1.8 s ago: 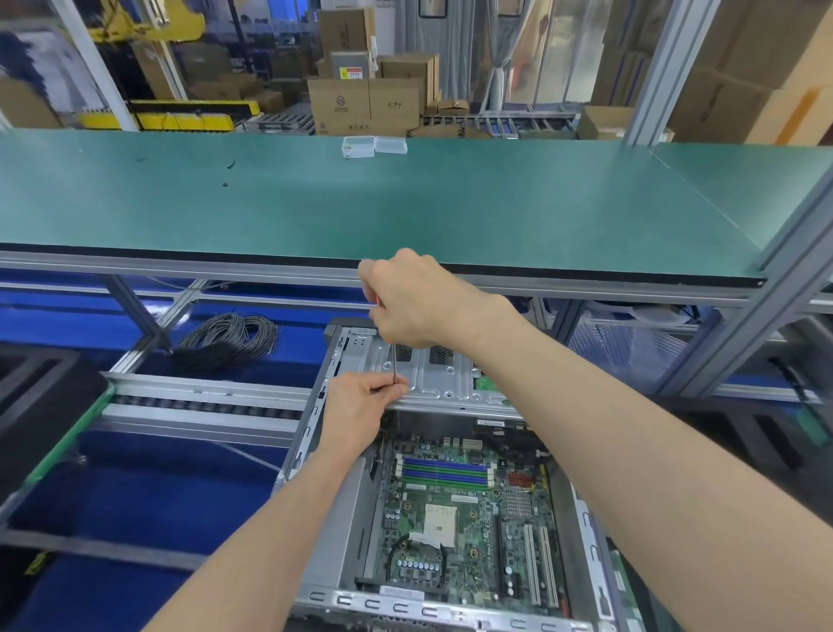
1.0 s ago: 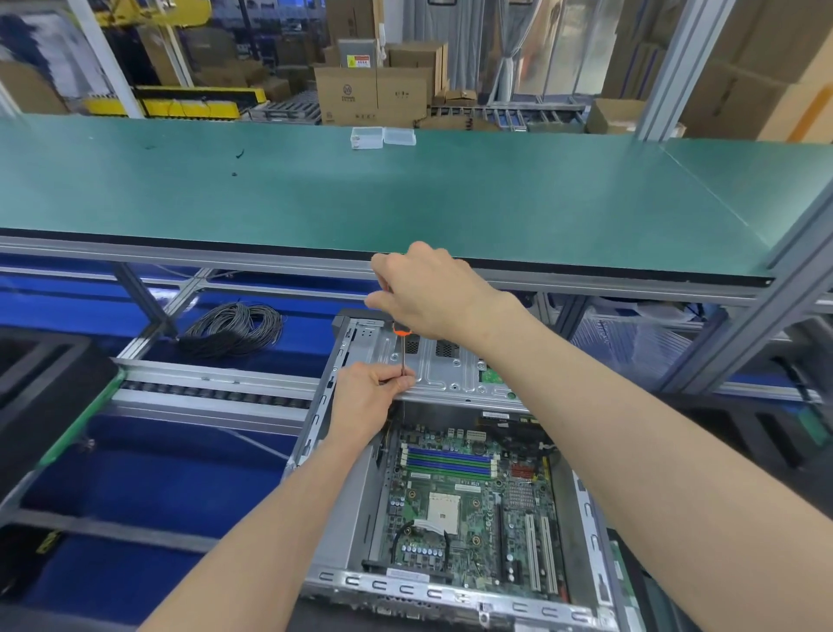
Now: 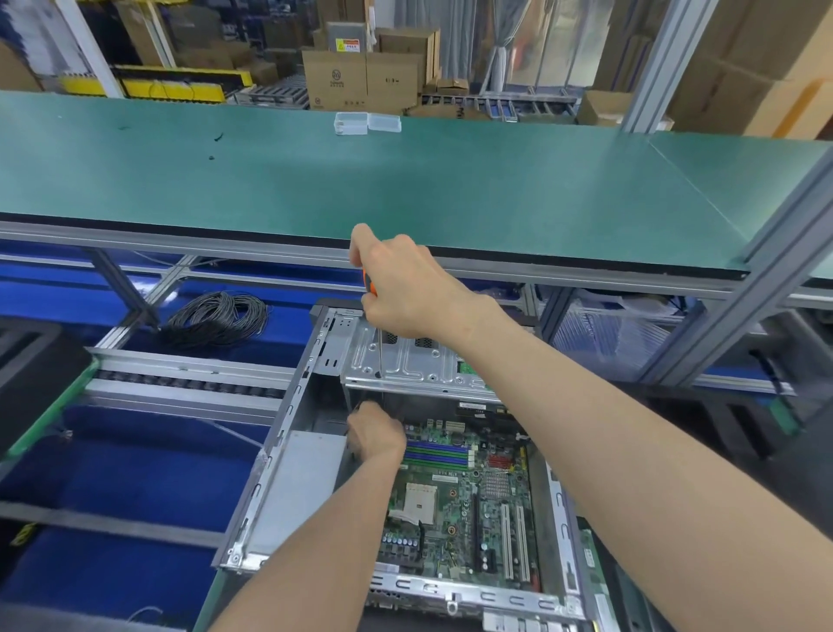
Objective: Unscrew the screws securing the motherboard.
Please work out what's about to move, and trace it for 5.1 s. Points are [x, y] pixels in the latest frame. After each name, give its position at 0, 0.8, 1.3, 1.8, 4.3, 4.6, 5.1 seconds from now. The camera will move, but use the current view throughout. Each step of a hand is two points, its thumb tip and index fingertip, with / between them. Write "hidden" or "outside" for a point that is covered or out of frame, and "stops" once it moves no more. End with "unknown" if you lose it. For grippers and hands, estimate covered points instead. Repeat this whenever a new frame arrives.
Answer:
orange and black screwdriver: [368, 284] [373, 298] [382, 276] [422, 198] [476, 310] [418, 299] [389, 333]
left hand: [388, 422]/[379, 421] [377, 419]/[377, 418] [385, 405]/[366, 395] [391, 405]/[404, 417] [464, 368]/[466, 363] [428, 367]/[443, 372] [396, 385]/[413, 376]
right hand: [378, 288]/[366, 262] [374, 346]/[383, 360] [382, 328]/[384, 340] [399, 271]/[399, 286] [456, 413]/[459, 428] [415, 396]/[414, 400] [376, 355]/[380, 349]

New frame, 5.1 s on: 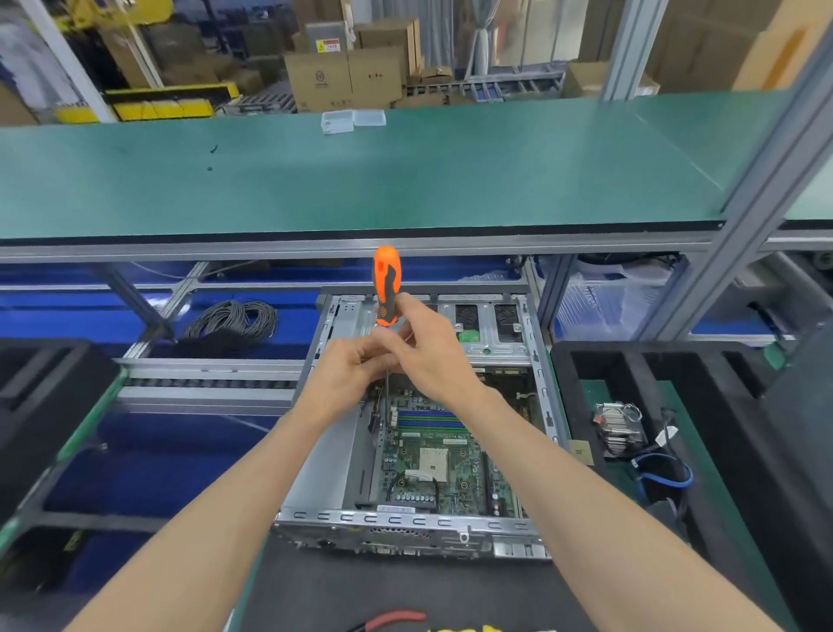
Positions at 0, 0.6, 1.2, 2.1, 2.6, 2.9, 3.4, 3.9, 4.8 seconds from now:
orange and black screwdriver: [387, 305] [377, 314] [378, 314] [377, 318] [376, 308] [370, 302] [368, 299] [364, 307] [368, 313]
left hand: [398, 352]/[413, 341] [390, 358]/[405, 346] [390, 357]/[404, 349] [390, 361]/[405, 357] [392, 368]/[399, 371] [390, 372]/[392, 362] [386, 370]/[391, 365] stops
right hand: [377, 325]/[380, 319] [370, 329]/[374, 329] [371, 330]/[376, 330] [364, 335]/[377, 328] [352, 308]/[362, 286] [346, 313]/[369, 284] [335, 307]/[352, 279] [369, 318]/[346, 254] [343, 329]/[361, 297]

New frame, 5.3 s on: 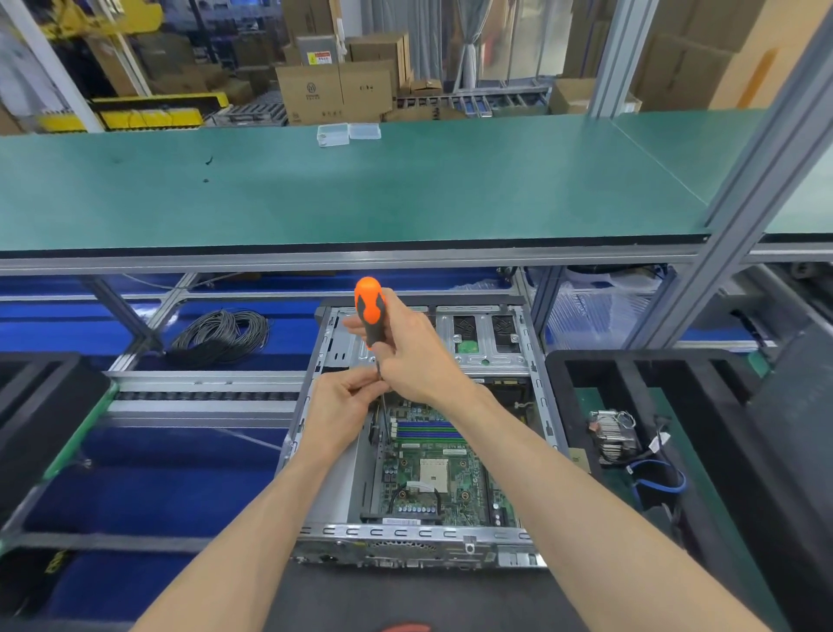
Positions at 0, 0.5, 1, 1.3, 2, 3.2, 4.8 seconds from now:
orange and black screwdriver: [374, 327] [375, 327] [373, 327] [379, 321] [368, 330] [397, 332] [490, 320]
left hand: [385, 381]/[397, 376] [392, 382]/[391, 374] [389, 383]/[392, 374] [387, 384]/[397, 375] [385, 385]/[396, 389] [395, 407]/[399, 403] [481, 361]/[500, 360]
right hand: [381, 347]/[360, 316] [373, 349]/[373, 333] [345, 339]/[370, 310] [379, 335]/[364, 307] [382, 353]/[353, 319] [386, 364]/[390, 378] [486, 371]/[484, 384]

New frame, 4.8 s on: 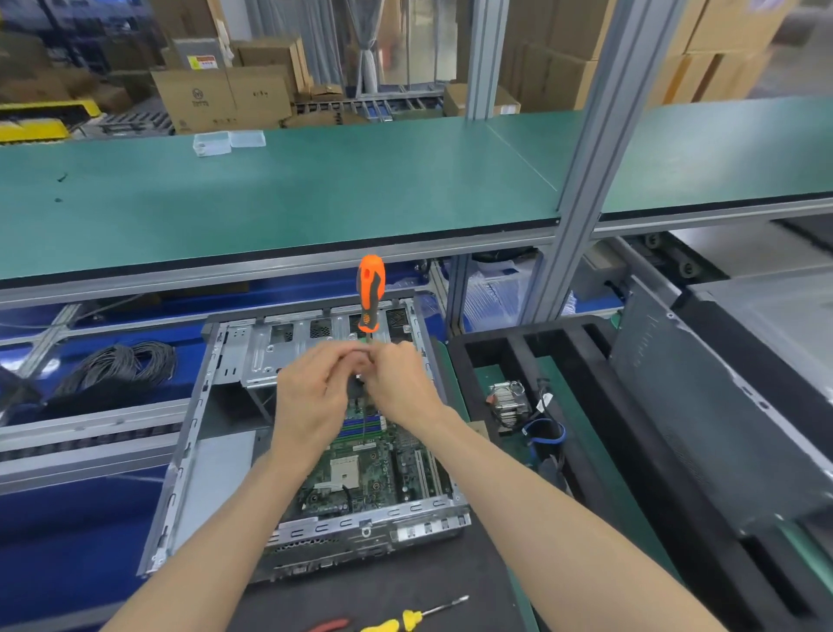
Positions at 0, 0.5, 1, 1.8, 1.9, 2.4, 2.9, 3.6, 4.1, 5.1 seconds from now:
orange and black screwdriver: [368, 314] [377, 307] [386, 300] [391, 307] [391, 311] [390, 313] [384, 320] [384, 311] [369, 319] [369, 319]
left hand: [353, 353]/[371, 349] [567, 409]/[579, 408] [377, 293]/[372, 325] [393, 387]/[397, 380] [393, 388]/[397, 384] [391, 386]/[396, 382] [380, 382]/[385, 379] [393, 313]/[387, 282] [372, 296]/[391, 276] [368, 294]/[387, 267]

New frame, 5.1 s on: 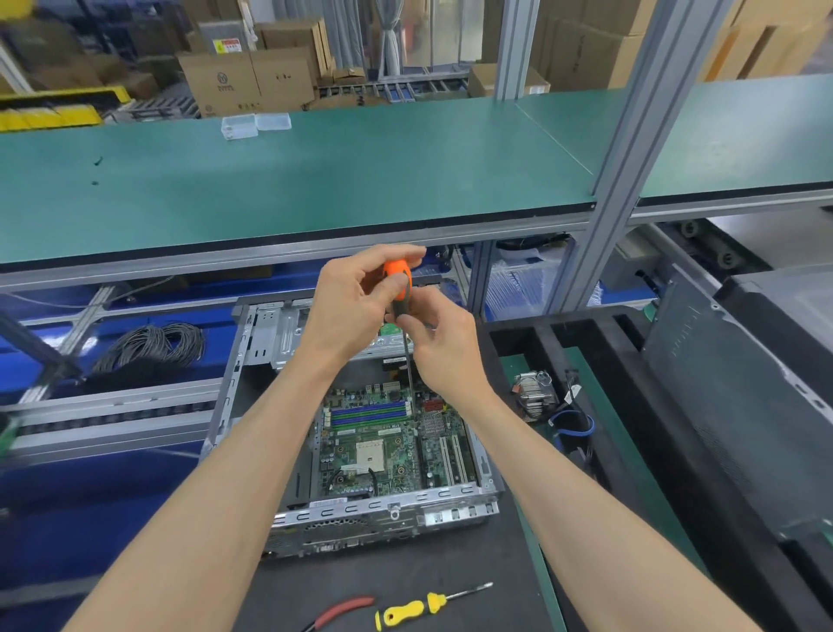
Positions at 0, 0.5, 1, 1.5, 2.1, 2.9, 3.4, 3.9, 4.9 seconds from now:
orange and black screwdriver: [401, 304] [402, 304] [406, 303] [400, 303] [400, 299] [401, 290] [409, 307] [420, 294] [419, 298]
left hand: [401, 278]/[421, 250] [395, 273]/[416, 244] [414, 269]/[426, 253] [423, 272]/[423, 256] [419, 269]/[421, 243] [445, 272]/[418, 265] [459, 291]/[407, 267] [373, 392]/[386, 385] [377, 341]/[391, 335]
right hand: [404, 316]/[396, 303] [398, 314]/[403, 299] [388, 312]/[412, 292] [381, 314]/[409, 294] [385, 311]/[401, 300] [401, 345]/[409, 355] [400, 367]/[411, 378] [402, 358]/[416, 374] [399, 365]/[413, 384]

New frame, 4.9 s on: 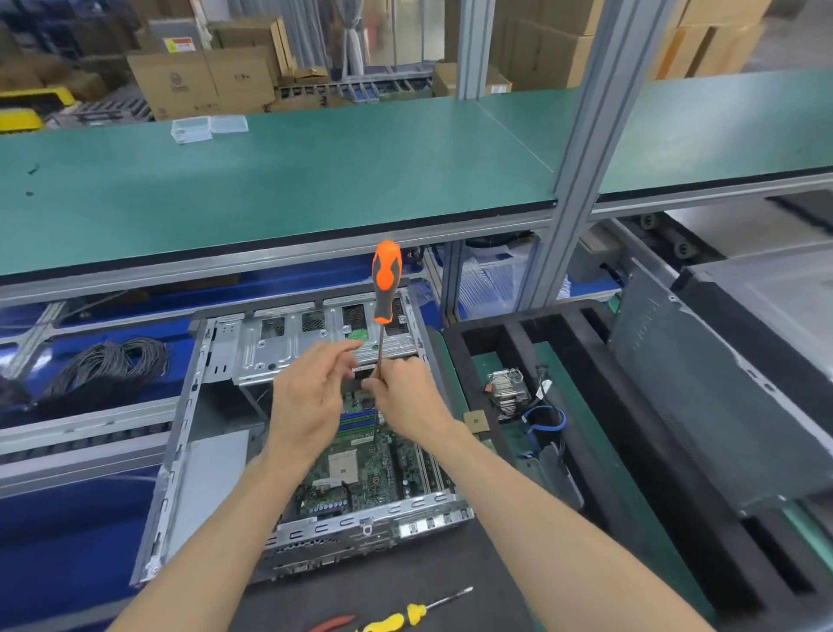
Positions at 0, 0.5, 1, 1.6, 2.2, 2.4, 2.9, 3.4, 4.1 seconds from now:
orange and black screwdriver: [384, 304] [388, 295] [391, 287] [403, 274] [409, 306] [418, 304] [416, 305] [415, 303] [407, 304]
left hand: [340, 352]/[356, 344] [562, 417]/[572, 409] [361, 287]/[357, 315] [410, 390]/[407, 389] [424, 398]/[422, 394] [426, 395]/[424, 392] [396, 361]/[394, 383] [407, 269]/[427, 247] [392, 269]/[413, 240]

